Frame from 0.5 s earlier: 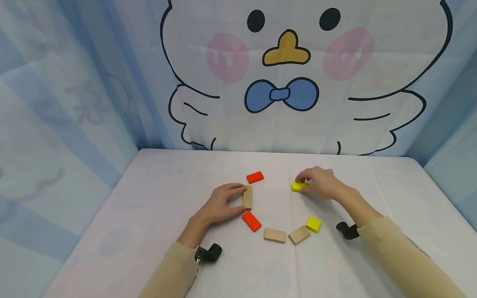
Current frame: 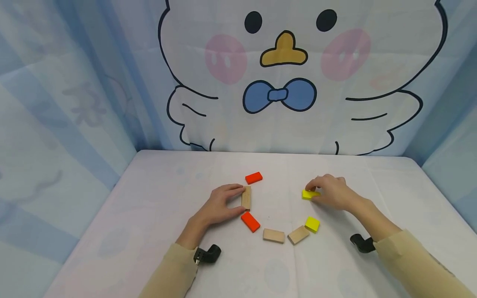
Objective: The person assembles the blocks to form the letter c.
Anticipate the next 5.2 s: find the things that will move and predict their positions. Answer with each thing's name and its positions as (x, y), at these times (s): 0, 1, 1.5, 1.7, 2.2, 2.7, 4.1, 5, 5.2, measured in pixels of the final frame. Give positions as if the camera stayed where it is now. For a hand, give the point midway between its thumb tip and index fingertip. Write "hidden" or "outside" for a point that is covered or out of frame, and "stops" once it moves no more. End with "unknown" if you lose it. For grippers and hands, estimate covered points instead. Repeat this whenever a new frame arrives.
plain wooden block: hidden (323, 181) (309, 175) (298, 172) (279, 174) (274, 176) stops
right hand: (309, 195) (322, 181) (308, 174) (298, 173) (279, 173) (273, 175) (277, 175) (294, 174) (300, 182)

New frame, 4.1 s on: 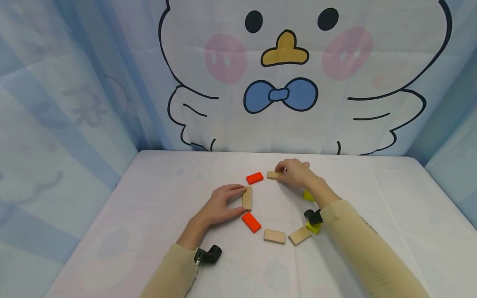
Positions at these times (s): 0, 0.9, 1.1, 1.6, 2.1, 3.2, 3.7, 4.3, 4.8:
long yellow block: (309, 196) (309, 196) (309, 196) (313, 196) (311, 192) (297, 181) stops
right hand: (278, 175) (295, 175) (301, 182) (310, 194) (310, 192) (298, 182) (299, 181) (302, 179) (308, 194)

